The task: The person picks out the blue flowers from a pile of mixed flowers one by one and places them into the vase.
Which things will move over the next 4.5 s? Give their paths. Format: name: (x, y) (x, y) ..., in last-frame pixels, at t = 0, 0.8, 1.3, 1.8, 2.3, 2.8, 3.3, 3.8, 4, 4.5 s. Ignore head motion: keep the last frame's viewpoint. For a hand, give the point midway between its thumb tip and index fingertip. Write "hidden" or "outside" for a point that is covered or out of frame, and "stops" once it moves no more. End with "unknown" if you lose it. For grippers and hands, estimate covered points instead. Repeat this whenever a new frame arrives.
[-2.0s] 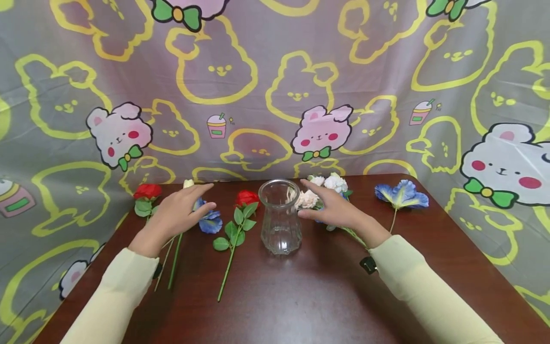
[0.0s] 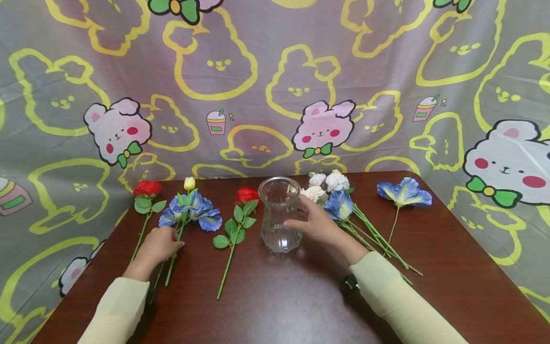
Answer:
yellow tulip: (182, 225) (158, 214) (144, 221) (144, 226) (147, 229) stops
left hand: (178, 248) (154, 240) (136, 251) (134, 255) (135, 257) (134, 255) (156, 244) (157, 250) stops

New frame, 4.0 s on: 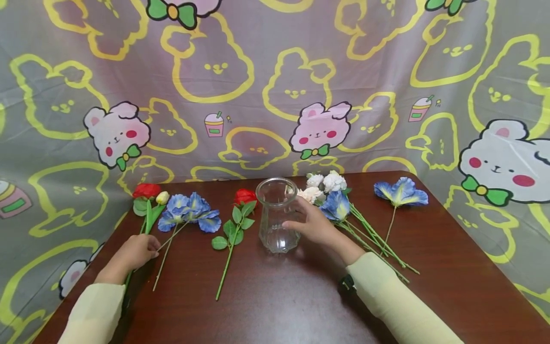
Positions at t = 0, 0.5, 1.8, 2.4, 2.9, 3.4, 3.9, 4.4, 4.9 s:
blue iris flower: (198, 212) (194, 210) (206, 164) (240, 140) (269, 137) (286, 144) (292, 141) (303, 109) (295, 107)
left hand: (155, 253) (154, 254) (197, 214) (237, 199) (267, 203) (278, 210) (275, 209) (253, 200) (271, 206)
right hand: (283, 210) (283, 210) (283, 210) (291, 191) (281, 174) (277, 176) (282, 173) (290, 145) (283, 138)

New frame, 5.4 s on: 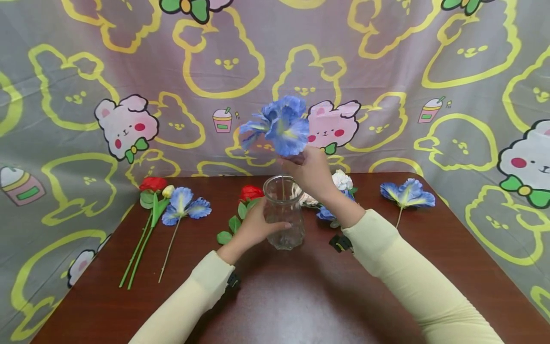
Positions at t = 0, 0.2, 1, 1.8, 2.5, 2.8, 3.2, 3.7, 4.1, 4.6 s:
blue iris flower: (279, 133) (268, 143) (259, 166) (259, 172) stops
right hand: (279, 156) (274, 169) (270, 189) (280, 194) (276, 199) (272, 198) (278, 191) (290, 177) (301, 176) (292, 197)

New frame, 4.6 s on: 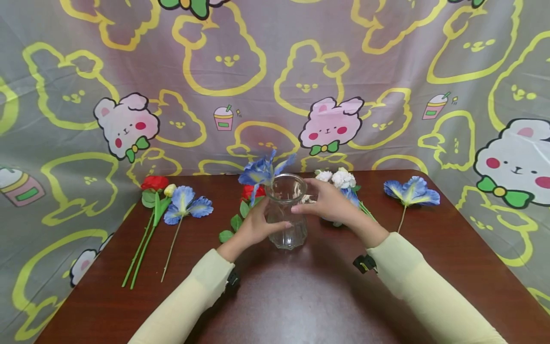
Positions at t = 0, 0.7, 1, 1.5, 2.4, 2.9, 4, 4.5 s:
left hand: (285, 208) (286, 209) (286, 209) (285, 208) (258, 210) (212, 213) (169, 260) unknown

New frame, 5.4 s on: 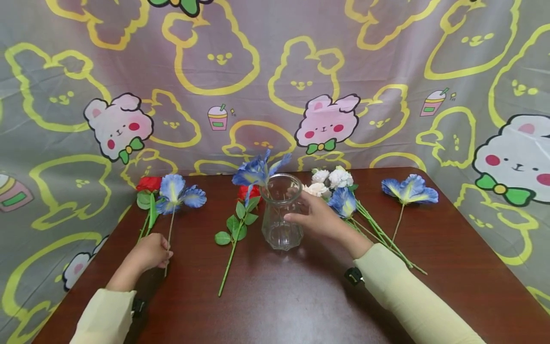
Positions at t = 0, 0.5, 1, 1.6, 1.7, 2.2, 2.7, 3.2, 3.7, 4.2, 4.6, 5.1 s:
blue iris flower: (176, 199) (175, 170) (179, 135) (231, 113) (240, 111) (288, 124) (303, 134) (302, 139) (308, 130) (332, 94) (334, 88) (320, 107)
left hand: (167, 255) (178, 232) (196, 211) (239, 204) (246, 203) (274, 211) (283, 218) (286, 221) (282, 222) (267, 227) (268, 217) (276, 215)
right hand: (284, 205) (285, 205) (284, 204) (296, 186) (297, 183) (295, 172) (291, 172) (291, 174) (297, 166) (312, 136) (315, 125) (305, 140)

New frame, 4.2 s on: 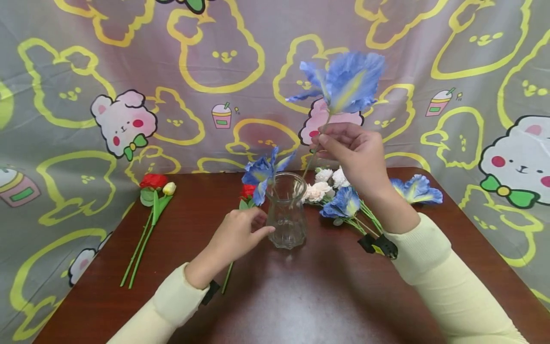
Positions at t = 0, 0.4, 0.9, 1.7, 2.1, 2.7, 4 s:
blue iris flower: (339, 94) (342, 88) (327, 107) (310, 133) (305, 139) (301, 146) (298, 152)
left hand: (271, 226) (271, 216) (280, 214) stops
right hand: (318, 136) (321, 125) (310, 140) (300, 162) (297, 167) (291, 169) (291, 176)

